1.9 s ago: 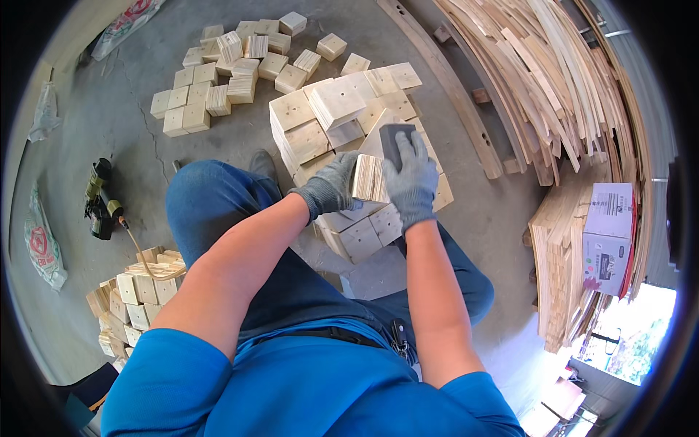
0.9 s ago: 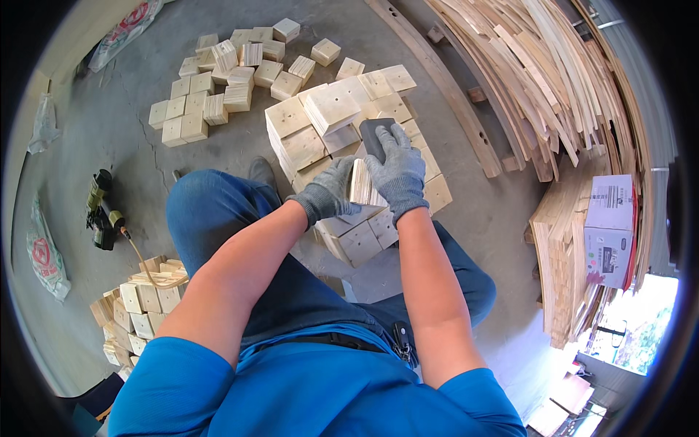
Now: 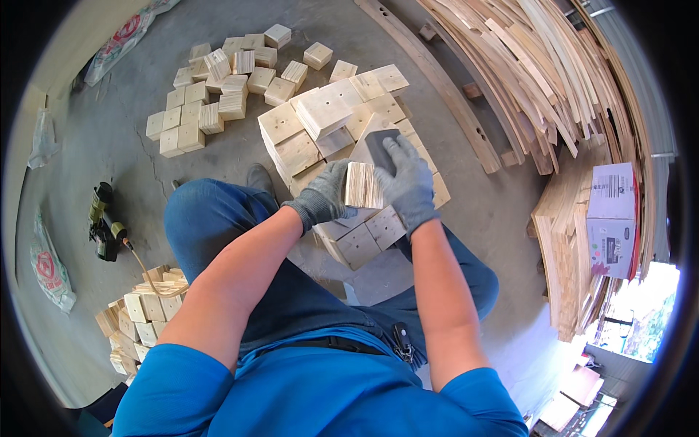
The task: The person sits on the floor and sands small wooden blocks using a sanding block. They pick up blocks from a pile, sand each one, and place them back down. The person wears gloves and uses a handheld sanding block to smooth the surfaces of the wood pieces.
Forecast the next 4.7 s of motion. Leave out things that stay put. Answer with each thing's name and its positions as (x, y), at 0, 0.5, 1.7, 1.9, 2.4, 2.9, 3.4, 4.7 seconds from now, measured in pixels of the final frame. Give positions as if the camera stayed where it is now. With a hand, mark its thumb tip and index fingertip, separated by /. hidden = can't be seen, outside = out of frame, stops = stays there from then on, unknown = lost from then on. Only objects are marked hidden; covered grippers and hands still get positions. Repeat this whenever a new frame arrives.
layered plywood block: (364, 186) (362, 184) (360, 172) (359, 163) (353, 161) (360, 171) (355, 172) (365, 164)
dark gray sanding block: (384, 151) (408, 200) (388, 194) (387, 199) (394, 198) (379, 205) (380, 140) (369, 191)
left hand: (355, 209)/(354, 163) (354, 219)/(344, 160) (348, 198)/(350, 159) (344, 192)/(350, 153) (342, 190)/(337, 136) (352, 197)/(345, 145) (351, 199)/(345, 151) (359, 199)/(350, 151)
right hand: (379, 169)/(389, 141) (403, 211)/(415, 193) (382, 208)/(397, 185) (378, 210)/(393, 188) (384, 211)/(405, 190) (367, 232)/(380, 202) (371, 161)/(381, 133) (361, 216)/(369, 184)

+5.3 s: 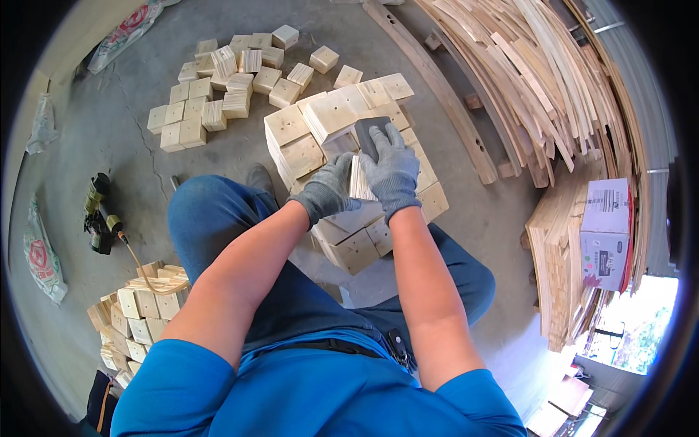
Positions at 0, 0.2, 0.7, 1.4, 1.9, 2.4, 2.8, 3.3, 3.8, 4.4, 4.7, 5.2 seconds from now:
layered plywood block: (359, 180) (358, 183) (368, 177) (372, 176) (372, 182) (365, 178) (370, 179) (373, 179) (368, 193) stops
dark gray sanding block: (374, 139) (375, 177) (386, 180) (379, 210) (396, 146) (488, 204) (489, 207) (488, 208) (484, 205) (401, 215) (382, 213) (391, 169)
left hand: (358, 203)/(356, 158) (361, 206)/(357, 157) (369, 203)/(365, 160) (367, 204)/(366, 163) (359, 208)/(359, 160) (364, 206)/(354, 142) (360, 204)/(365, 149) (358, 204)/(377, 158) (351, 219)/(370, 205) (351, 222)/(346, 160) (358, 223)/(360, 172) (360, 221)/(360, 174)
right hand: (367, 161)/(376, 132) (366, 200)/(376, 169) (377, 202)/(387, 172) (371, 234)/(382, 204) (390, 165)/(401, 139) (488, 202)/(492, 194) (493, 203)/(492, 198) (492, 203)/(493, 198) (486, 200)/(491, 195) (390, 237)/(411, 212) (372, 237)/(385, 208) (379, 191)/(393, 164)

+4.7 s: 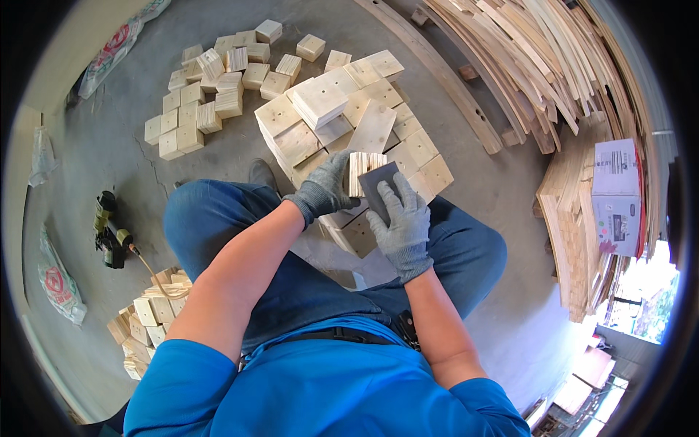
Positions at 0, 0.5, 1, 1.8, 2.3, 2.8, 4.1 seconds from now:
dark gray sanding block: (380, 189) (384, 143) (374, 180) (371, 200) (387, 144) (385, 189) (376, 135)
right hand: (373, 216)/(382, 184) (375, 167)/(386, 137) (369, 205)/(374, 173) (369, 228)/(372, 196) (376, 166)/(389, 137) (380, 215)/(388, 184) (369, 161)/(377, 133)

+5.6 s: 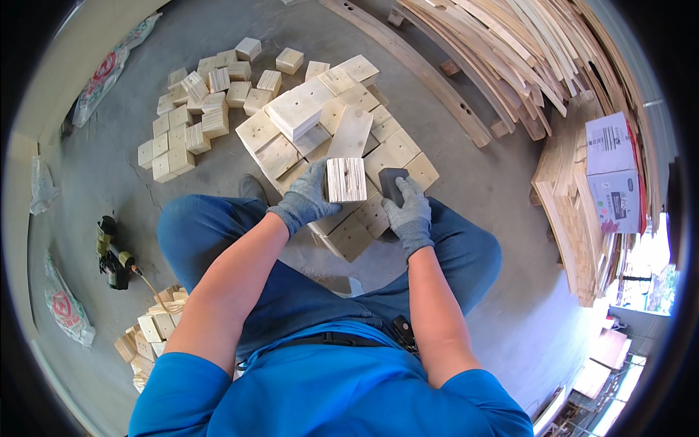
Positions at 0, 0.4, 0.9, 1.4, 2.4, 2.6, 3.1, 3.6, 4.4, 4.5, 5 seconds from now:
left hand: (341, 206)/(330, 159) (339, 207)/(328, 159) (325, 205)/(317, 154) (315, 199)/(308, 150) (333, 205)/(338, 157) (336, 207)/(353, 163) (327, 202)/(341, 163) (328, 215)/(315, 157) (331, 216)/(324, 165) (330, 216)/(322, 166) (339, 214)/(327, 167)
right hand: (385, 202)/(400, 180) (379, 205)/(392, 182) (374, 205)/(387, 180) (368, 207)/(383, 182) (369, 192)/(391, 170) (363, 197)/(387, 170) (351, 197)/(366, 166) (350, 205)/(359, 176) (421, 176)/(415, 180) (397, 182)/(412, 176) (374, 202)/(402, 174)

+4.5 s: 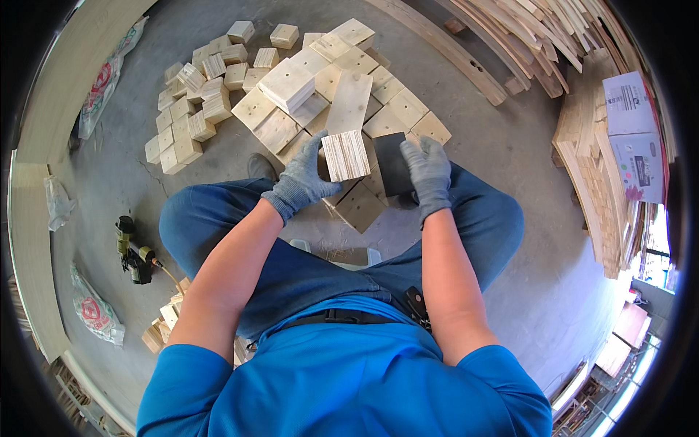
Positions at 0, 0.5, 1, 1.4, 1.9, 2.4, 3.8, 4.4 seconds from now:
layered plywood block: (345, 156) (348, 155) (349, 141) (347, 140) (347, 141) (342, 143) (335, 151) (349, 139)
dark gray sanding block: (393, 164) (388, 154) (365, 163) (382, 164) (390, 164) (402, 161) (306, 133) (319, 183)
left hand: (336, 187)/(322, 135) (345, 183)/(327, 136) (347, 175)/(321, 119) (341, 170)/(340, 142) (337, 158)/(335, 145) (304, 144)/(295, 142) (349, 171)/(330, 123) (351, 172)/(333, 126)
right hand: (404, 145)/(420, 137) (382, 168)/(409, 135) (377, 179)/(400, 140) (388, 177)/(412, 140) (392, 177)/(417, 142) (401, 171)/(428, 143) (342, 152)/(345, 118) (364, 202)/(366, 164)

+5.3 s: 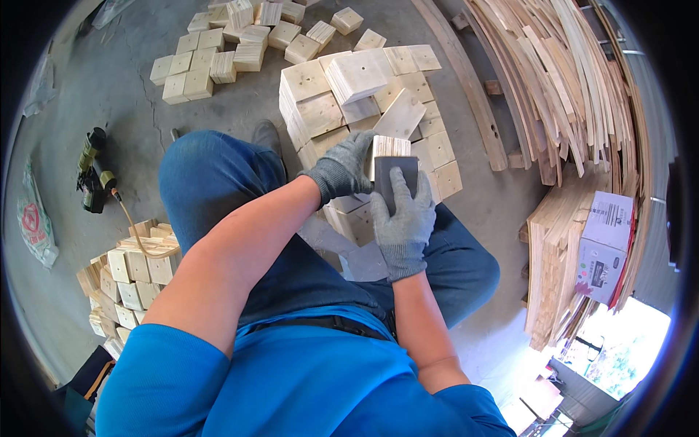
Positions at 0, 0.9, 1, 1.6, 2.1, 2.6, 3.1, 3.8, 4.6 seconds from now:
layered plywood block: (390, 151) (371, 157) (375, 155) (389, 149) (378, 158) (383, 159) (387, 158) (384, 158) (371, 196)
dark gray sanding block: (395, 181) (395, 129) (394, 162) (394, 178) (406, 136) (412, 130) (403, 194) (421, 174) (420, 184)
left hand: (376, 186)/(374, 135) (375, 184)/(371, 133) (378, 186)/(374, 136) (376, 185)/(375, 138) (375, 184)/(373, 136) (369, 183)/(373, 137) (371, 184)/(373, 137) (371, 185)/(368, 135) (366, 192)/(364, 192)
right hand: (377, 197)/(396, 171) (380, 148)/(397, 121) (379, 180)/(397, 152) (379, 197)/(396, 169) (392, 150)/(409, 124) (401, 144)/(418, 120) (390, 219)/(406, 189) (410, 179)/(433, 165) (414, 200)/(432, 189)

